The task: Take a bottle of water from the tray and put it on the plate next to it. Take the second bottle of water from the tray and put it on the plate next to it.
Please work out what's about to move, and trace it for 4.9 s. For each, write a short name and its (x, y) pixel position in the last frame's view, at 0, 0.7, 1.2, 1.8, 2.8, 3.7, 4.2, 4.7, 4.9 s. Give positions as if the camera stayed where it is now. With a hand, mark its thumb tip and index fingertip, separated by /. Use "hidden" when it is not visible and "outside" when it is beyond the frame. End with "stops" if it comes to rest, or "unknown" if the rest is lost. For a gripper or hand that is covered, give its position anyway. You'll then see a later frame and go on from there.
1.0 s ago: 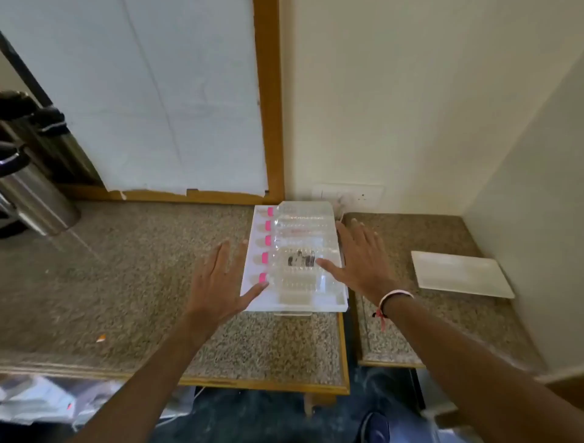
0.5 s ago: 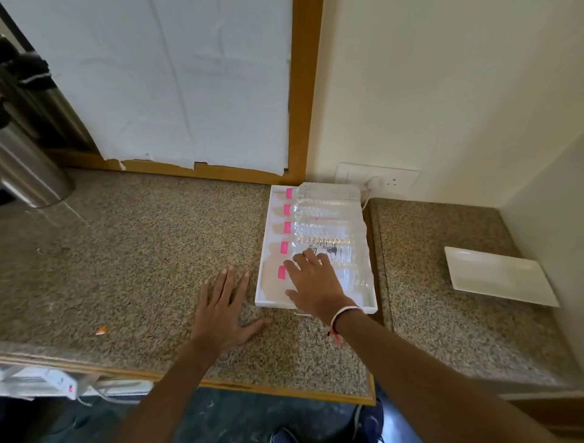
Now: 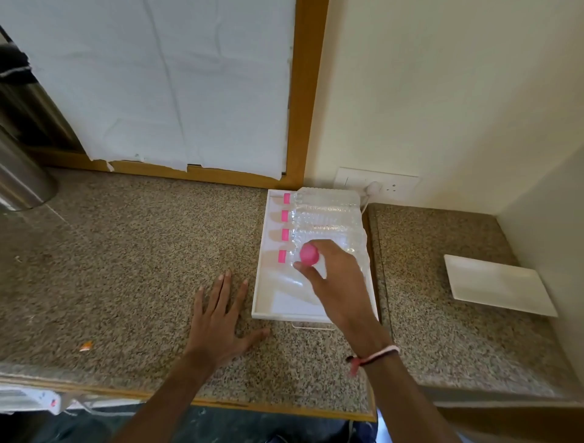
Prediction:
clear water bottle with pink cap: (306, 271) (345, 274) (502, 244) (512, 251) (500, 260) stops
clear water bottle with pink cap: (319, 256) (319, 256) (319, 256) (319, 256) (319, 256) (322, 262) (331, 253) (420, 231) (513, 210)
left hand: (266, 329)/(241, 283) (288, 324)/(259, 272) (428, 294)/(398, 234) (456, 309)/(423, 267) (420, 292)/(387, 236) (261, 329)/(237, 286) (261, 329)/(238, 286) (329, 311)/(295, 256) (417, 310)/(380, 251)
right hand: (296, 263)/(302, 251) (344, 259)/(344, 244) (500, 230)/(507, 210) (510, 253)/(515, 234) (488, 232)/(501, 204) (292, 275)/(287, 268) (334, 237)/(342, 224) (431, 218)/(439, 203) (528, 199)/(549, 183)

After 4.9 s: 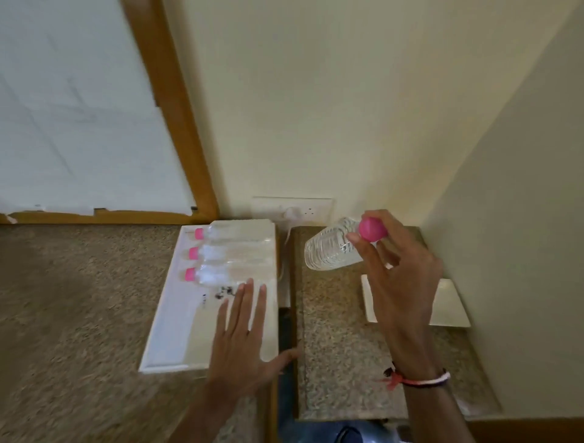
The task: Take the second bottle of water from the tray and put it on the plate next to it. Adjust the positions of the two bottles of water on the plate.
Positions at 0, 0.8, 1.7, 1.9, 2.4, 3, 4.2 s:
clear water bottle with pink cap: (395, 279) (395, 279) (395, 279) (395, 279) (395, 279) (377, 287) (349, 298)
clear water bottle with pink cap: (339, 244) (482, 251) (475, 282) (475, 282) (475, 282) (458, 287) (439, 291)
white rectangular plate: (417, 301) (417, 301) (417, 301) (417, 301) (414, 301) (399, 305) (371, 311)
left hand: (298, 348)/(263, 287) (362, 337)/(342, 301) (357, 329)/(342, 303) (352, 312)/(341, 302) (372, 294)/(372, 279) (361, 304)/(360, 287) (354, 328)/(343, 303)
right hand: (351, 232)/(366, 215) (490, 242)/(498, 225) (464, 283)/(488, 256) (470, 304)/(494, 294) (455, 320)/(447, 326) (437, 324)/(423, 326) (386, 319)/(411, 285)

